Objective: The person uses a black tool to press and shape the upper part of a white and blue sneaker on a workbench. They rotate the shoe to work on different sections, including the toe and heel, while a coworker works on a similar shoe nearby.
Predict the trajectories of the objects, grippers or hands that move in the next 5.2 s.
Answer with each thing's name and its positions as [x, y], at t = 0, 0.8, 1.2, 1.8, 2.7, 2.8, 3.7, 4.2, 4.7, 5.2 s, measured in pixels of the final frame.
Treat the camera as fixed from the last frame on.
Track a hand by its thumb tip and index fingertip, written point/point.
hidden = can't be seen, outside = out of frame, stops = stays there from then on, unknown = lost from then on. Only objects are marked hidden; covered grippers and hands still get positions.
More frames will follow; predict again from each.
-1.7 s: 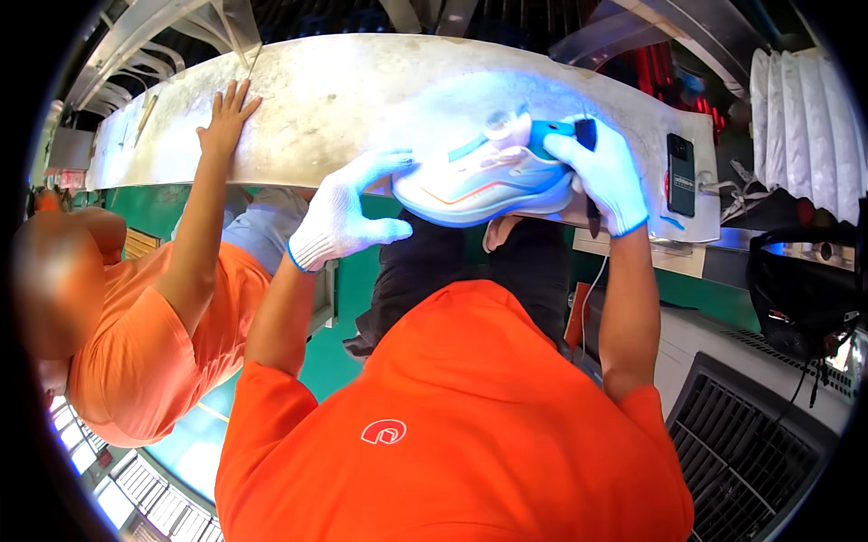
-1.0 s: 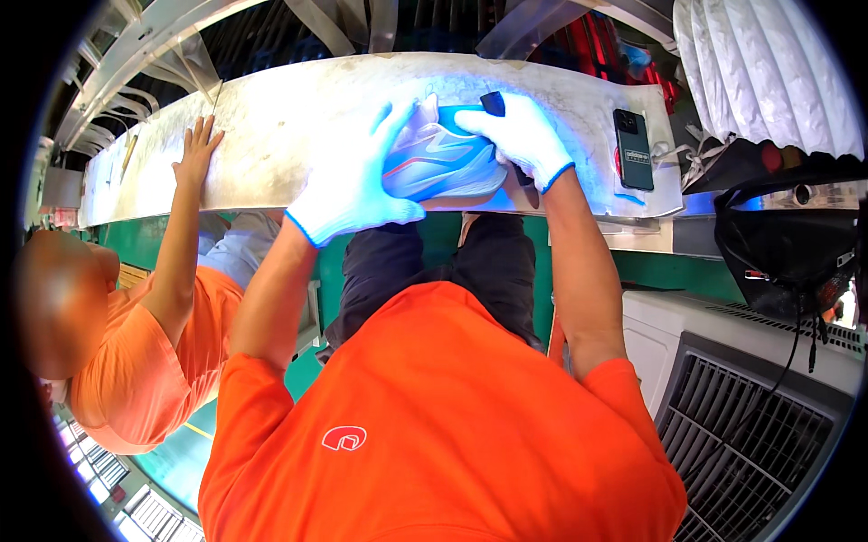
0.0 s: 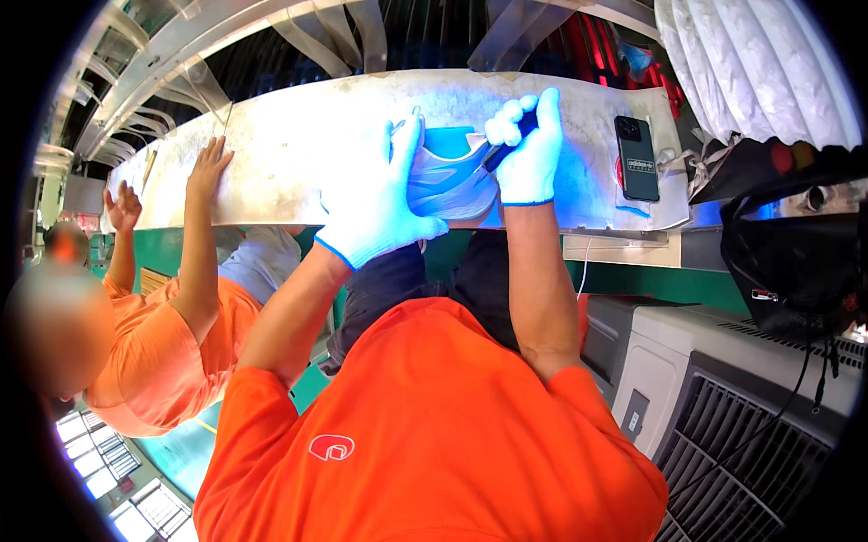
black-handled blade tool: [505, 145] [521, 212] [517, 159] [514, 172] [492, 198] [493, 196] [488, 195] [495, 202] [494, 185] [507, 170]
left hand: [430, 219]/[413, 114] [457, 214]/[414, 131] [454, 209]/[441, 191] [456, 204]/[439, 195] [431, 240]/[426, 164] [431, 239]/[426, 165] [437, 236]/[433, 162] [442, 233]/[441, 165] [443, 215]/[431, 125] [459, 215]/[427, 131]
right hand: [555, 91]/[530, 106] [532, 164]/[516, 172] [574, 116]/[542, 123] [586, 131]/[553, 139] [518, 131]/[494, 157] [515, 131]/[490, 155] [488, 136]/[479, 159] [512, 139]/[499, 157] [521, 132]/[500, 148] [572, 128]/[541, 144]

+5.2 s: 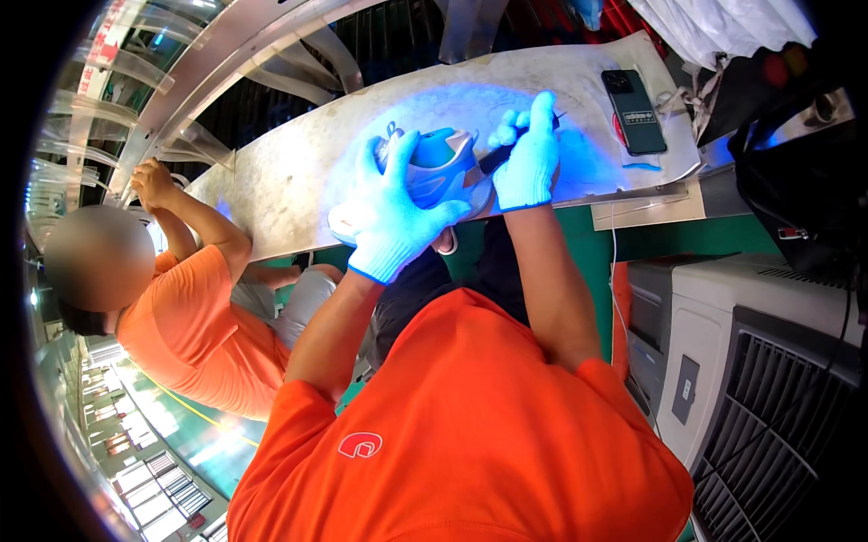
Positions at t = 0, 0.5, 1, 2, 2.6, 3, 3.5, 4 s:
black-handled blade tool: [502, 154] [504, 163] [531, 196] [535, 135] [484, 155] [477, 151] [475, 160] [464, 160]
left hand: [462, 209]/[411, 135] [465, 212]/[415, 143] [460, 211]/[417, 145] [466, 214]/[415, 142] [469, 214]/[427, 140] [451, 224]/[425, 140] [449, 227]/[426, 141] [441, 221]/[428, 139]
right hand: [556, 96]/[529, 120] [556, 108]/[531, 131] [521, 143]/[511, 148] [492, 110]/[493, 90] [466, 193]/[448, 139] [461, 199]/[451, 116] [458, 211]/[459, 130] [450, 217]/[449, 115]

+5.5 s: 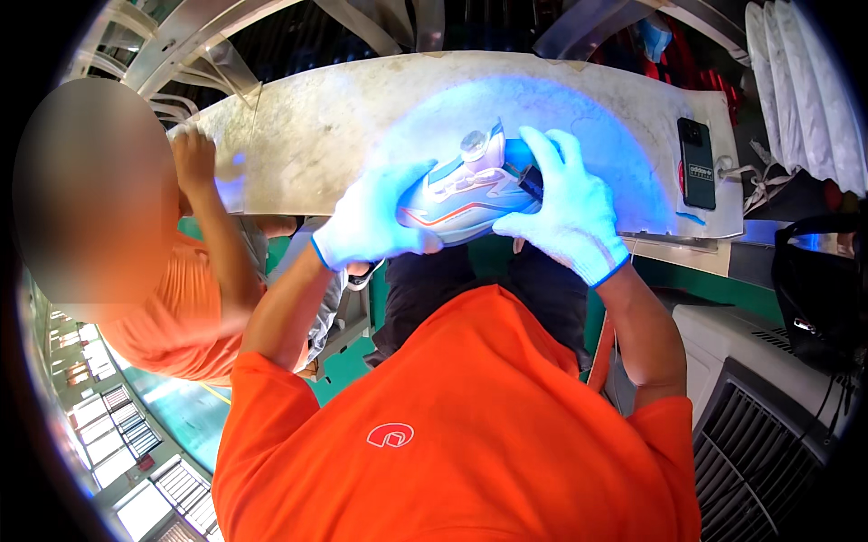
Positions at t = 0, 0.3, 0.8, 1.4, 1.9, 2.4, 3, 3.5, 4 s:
white and blue sneaker: [458, 192] [468, 184] [472, 182] [482, 171] [490, 171] [495, 174] [499, 191] [494, 181] [493, 177]
black-handled blade tool: [530, 182] [530, 177] [524, 184] [536, 170] [549, 164] [604, 190] [567, 209] [566, 194] [552, 184]
left hand: [434, 246]/[430, 167] [454, 242]/[429, 161] [477, 229]/[447, 144] [489, 225]/[457, 129] [502, 215]/[463, 132] [498, 193]/[455, 124] [515, 235]/[463, 143] [503, 228]/[465, 136] [506, 220]/[473, 129]
right hand: [508, 223]/[528, 133] [507, 216]/[526, 128] [504, 221]/[524, 133] [509, 210]/[527, 123] [517, 178]/[530, 116] [624, 131]/[601, 142] [579, 140]/[566, 149] [573, 143]/[579, 116] [540, 140]/[559, 112]

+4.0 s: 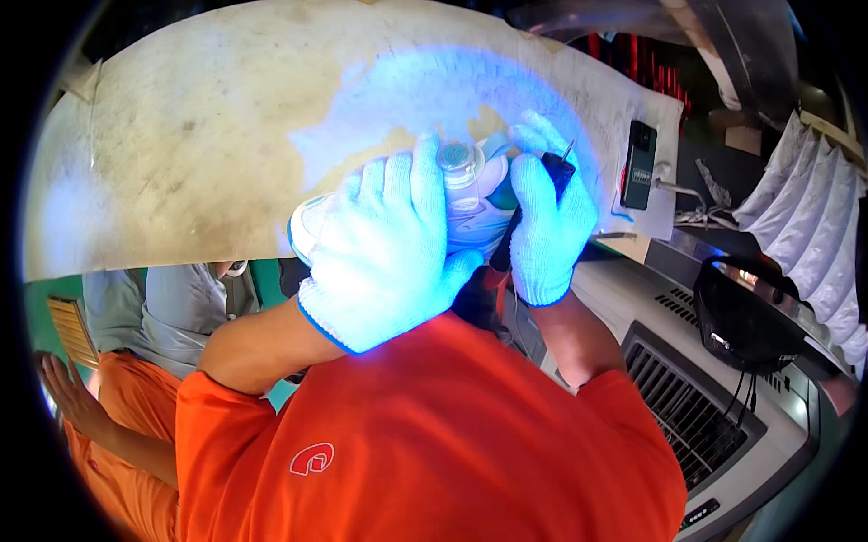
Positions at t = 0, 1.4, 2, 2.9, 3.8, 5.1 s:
white and blue sneaker: [448, 203] [462, 226] [438, 211] [424, 213] [430, 240] [394, 237]
black-handled blade tool: [522, 217] [550, 223] [523, 236] [517, 235] [524, 252] [472, 231]
left hand: [460, 253]/[427, 136] [457, 229]/[454, 202] [430, 172]/[432, 170] [391, 195]/[408, 175] [451, 292]/[446, 268] [466, 305]/[460, 299]
right hand: [516, 161]/[538, 119] [521, 179]/[500, 179] [510, 158]/[486, 171] [523, 160]/[495, 162] [498, 173]/[466, 182] [417, 193]/[409, 195]

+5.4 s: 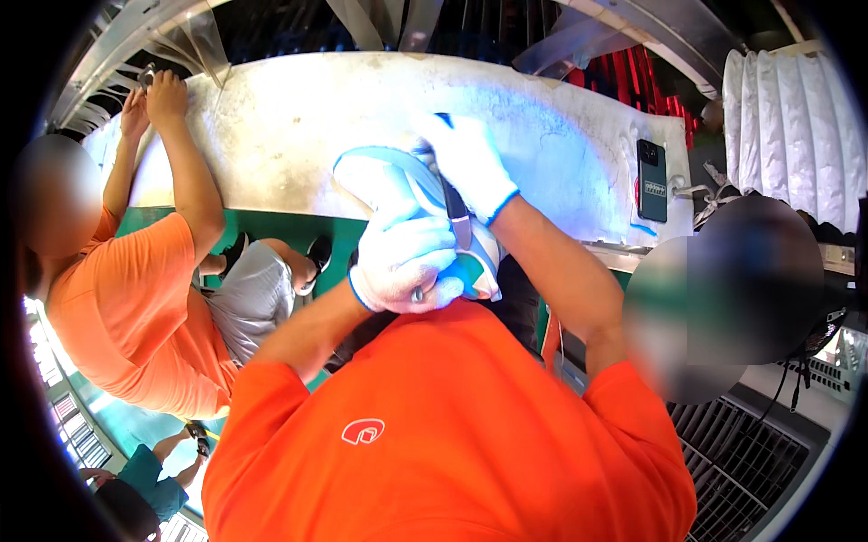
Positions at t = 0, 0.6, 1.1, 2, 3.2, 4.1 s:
white and blue sneaker: [414, 210] [418, 229] [419, 215] [414, 192] [447, 179] [530, 309]
black-handled blade tool: [452, 183] [432, 148] [401, 118] [338, 106] [549, 124] [549, 124]
left hand: [459, 278]/[452, 257] [457, 298]/[445, 274] [465, 285]/[450, 267] [482, 255]/[469, 253] [396, 179]/[369, 143] [532, 282]/[540, 273]
right hand: [424, 120]/[423, 141] [391, 105]/[402, 119] [356, 93]/[370, 104] [294, 115]/[319, 116] [534, 216]/[540, 159] [518, 358]/[557, 336]

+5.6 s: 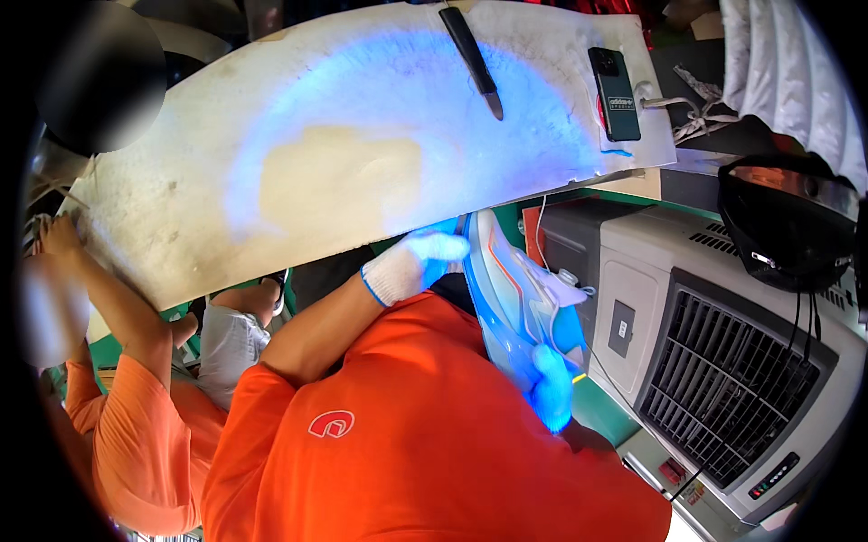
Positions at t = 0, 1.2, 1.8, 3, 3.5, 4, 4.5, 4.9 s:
white and blue sneaker: [522, 305] [302, 152] [289, 161] [312, 178] [322, 172] [322, 153] [324, 145] [312, 152]
black-handled blade tool: [472, 61] [453, 125] [410, 202] [439, 224] [447, 231] [444, 215] [439, 204] [434, 180]
left hand: [466, 249]/[490, 216] [343, 138]/[274, 135] [303, 149]/[273, 148] [341, 166]/[292, 162] [357, 179]/[300, 170] [359, 167]/[293, 151] [358, 162]/[292, 144] [363, 176]/[302, 156]
right hand: [541, 348]/[552, 294] [431, 122]/[444, 105] [412, 136]/[392, 142] [433, 160]/[422, 178] [433, 167]/[423, 130] [430, 144]/[406, 121] [411, 114]/[393, 98] [369, 162]/[387, 118]

